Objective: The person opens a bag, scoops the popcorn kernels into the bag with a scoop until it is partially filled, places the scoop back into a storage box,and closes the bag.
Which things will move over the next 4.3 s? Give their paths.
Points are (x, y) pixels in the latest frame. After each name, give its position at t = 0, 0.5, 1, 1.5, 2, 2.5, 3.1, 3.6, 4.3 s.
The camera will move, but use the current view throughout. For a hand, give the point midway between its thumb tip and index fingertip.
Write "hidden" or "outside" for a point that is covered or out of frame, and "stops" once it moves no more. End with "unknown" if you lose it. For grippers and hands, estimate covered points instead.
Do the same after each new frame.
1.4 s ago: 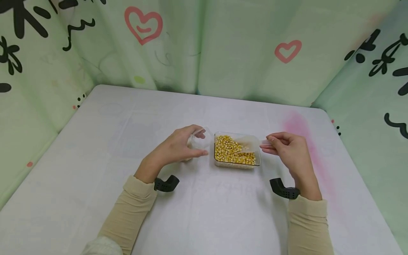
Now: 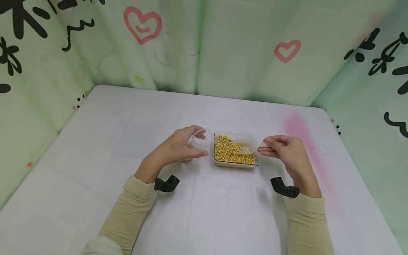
right hand: (268, 140) (265, 140) (264, 141) (259, 142) (262, 141) (263, 142) (265, 142) (267, 141) (273, 139)

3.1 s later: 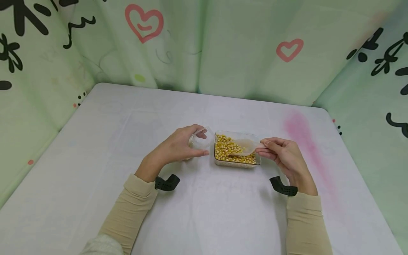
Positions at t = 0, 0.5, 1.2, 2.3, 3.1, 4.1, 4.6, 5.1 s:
clear plastic bag: (198, 142) (198, 142) (199, 143) (204, 146) stops
translucent plastic scoop: (244, 147) (245, 146) (248, 144) (244, 138) (238, 139) (235, 139) stops
left hand: (213, 141) (213, 141) (214, 142) (220, 144) stops
right hand: (266, 142) (269, 140) (274, 139) (276, 134) (268, 133) (266, 131) stops

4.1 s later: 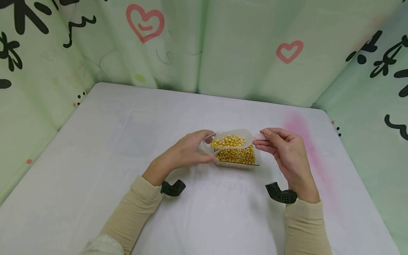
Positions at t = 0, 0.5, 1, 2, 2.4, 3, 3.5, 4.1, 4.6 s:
translucent plastic scoop: (235, 140) (235, 139) (234, 141) (238, 138) (242, 137) (248, 134) (250, 133) (253, 132) (259, 134)
right hand: (266, 132) (266, 133) (265, 133) (271, 132) (275, 131) (283, 130) (285, 129) (288, 128) (292, 129)

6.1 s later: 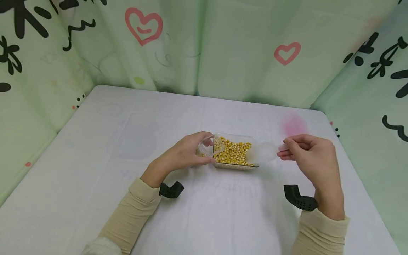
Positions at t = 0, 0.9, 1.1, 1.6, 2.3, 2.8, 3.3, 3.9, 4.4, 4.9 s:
translucent plastic scoop: (264, 152) (257, 155) (257, 155) (255, 155) (251, 154) (248, 153) (245, 150) (245, 151) (244, 151) (241, 150)
right hand: (287, 141) (277, 144) (276, 145) (273, 145) (270, 144) (269, 145) (267, 142) (266, 144) (266, 144) (262, 144)

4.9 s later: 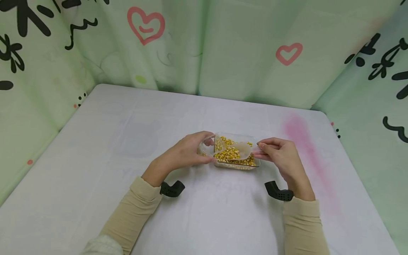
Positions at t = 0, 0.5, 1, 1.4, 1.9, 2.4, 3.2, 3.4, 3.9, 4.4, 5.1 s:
clear plastic bag: (205, 147) (205, 147) (205, 147) (206, 148) (205, 147) (204, 146) (196, 145) (199, 146) (204, 146) stops
translucent plastic scoop: (242, 150) (243, 150) (245, 149) (246, 148) (247, 147) (249, 145) (249, 145) (249, 145) (250, 144) (249, 143) (239, 141)
left hand: (220, 147) (220, 147) (220, 147) (220, 147) (220, 146) (219, 145) (212, 139) (216, 143) (219, 146) stops
right hand: (262, 144) (265, 144) (267, 144) (270, 143) (273, 142) (277, 141) unknown

